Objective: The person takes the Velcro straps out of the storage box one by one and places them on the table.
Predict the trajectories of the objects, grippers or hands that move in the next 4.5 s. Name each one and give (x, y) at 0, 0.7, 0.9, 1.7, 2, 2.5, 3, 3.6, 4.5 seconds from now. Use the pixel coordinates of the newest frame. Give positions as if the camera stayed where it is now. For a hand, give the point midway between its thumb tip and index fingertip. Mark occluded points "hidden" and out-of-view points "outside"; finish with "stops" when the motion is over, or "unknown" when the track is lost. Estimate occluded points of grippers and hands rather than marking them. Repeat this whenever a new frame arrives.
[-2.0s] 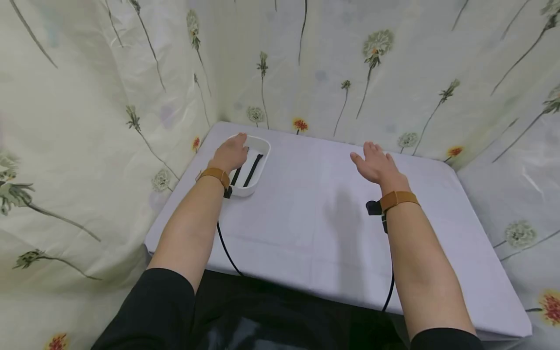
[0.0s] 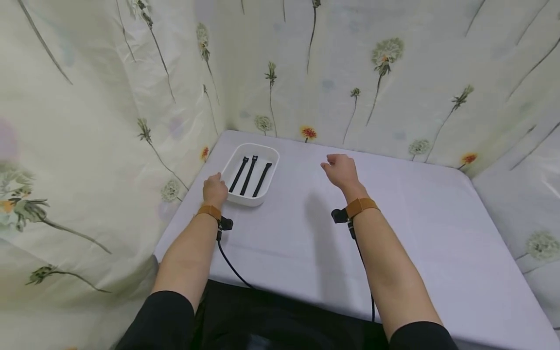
left hand: (234, 177) (234, 178) (234, 178) (236, 182) (238, 185) stops
right hand: (333, 161) (295, 166) (284, 169) (272, 181) (272, 183) (268, 191) (267, 194) (266, 196) (272, 190)

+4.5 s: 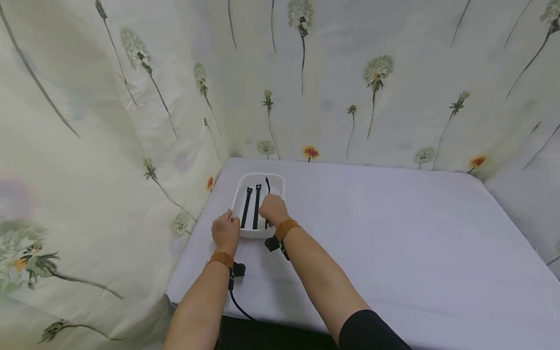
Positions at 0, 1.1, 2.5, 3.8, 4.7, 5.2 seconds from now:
black Velcro strap: (269, 194) (300, 183) (343, 216) stops
right hand: (277, 211) (314, 198) (354, 226) (346, 209) (305, 191) (280, 195)

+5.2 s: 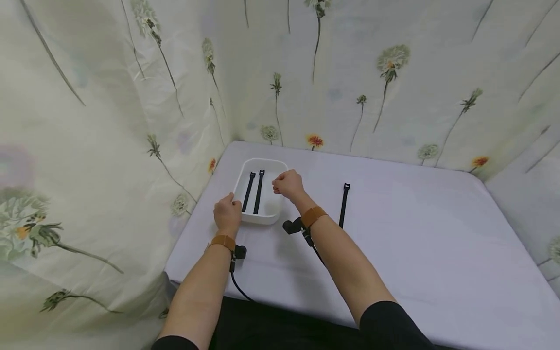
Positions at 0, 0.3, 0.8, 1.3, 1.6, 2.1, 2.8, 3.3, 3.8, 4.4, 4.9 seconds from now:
black Velcro strap: (259, 192) (259, 192) (259, 192) (259, 192) (259, 192) (261, 192) (257, 189) (264, 181) (285, 171) (319, 173) (352, 184)
right hand: (284, 183) (278, 189) (273, 201) (271, 206) (270, 206) (271, 206) (268, 204) (274, 197) (292, 189) (323, 191) (354, 204)

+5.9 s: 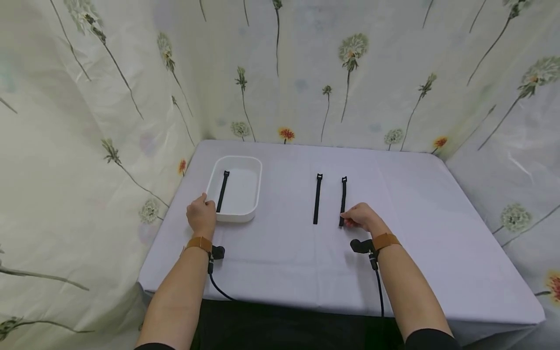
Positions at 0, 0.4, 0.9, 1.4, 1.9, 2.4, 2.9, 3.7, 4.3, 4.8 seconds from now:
right hand: (350, 216) (351, 216) (351, 217) (351, 209) (311, 184) (280, 176) (256, 181) (241, 193) (231, 202) (228, 200)

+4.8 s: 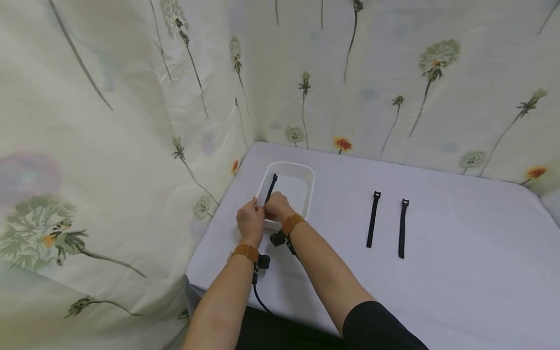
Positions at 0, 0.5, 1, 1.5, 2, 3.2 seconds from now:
black Velcro strap: (270, 193) (270, 192) (270, 192) (273, 188) (298, 174) (346, 206)
right hand: (278, 207) (277, 208) (280, 206) (285, 201) (308, 192) (355, 220)

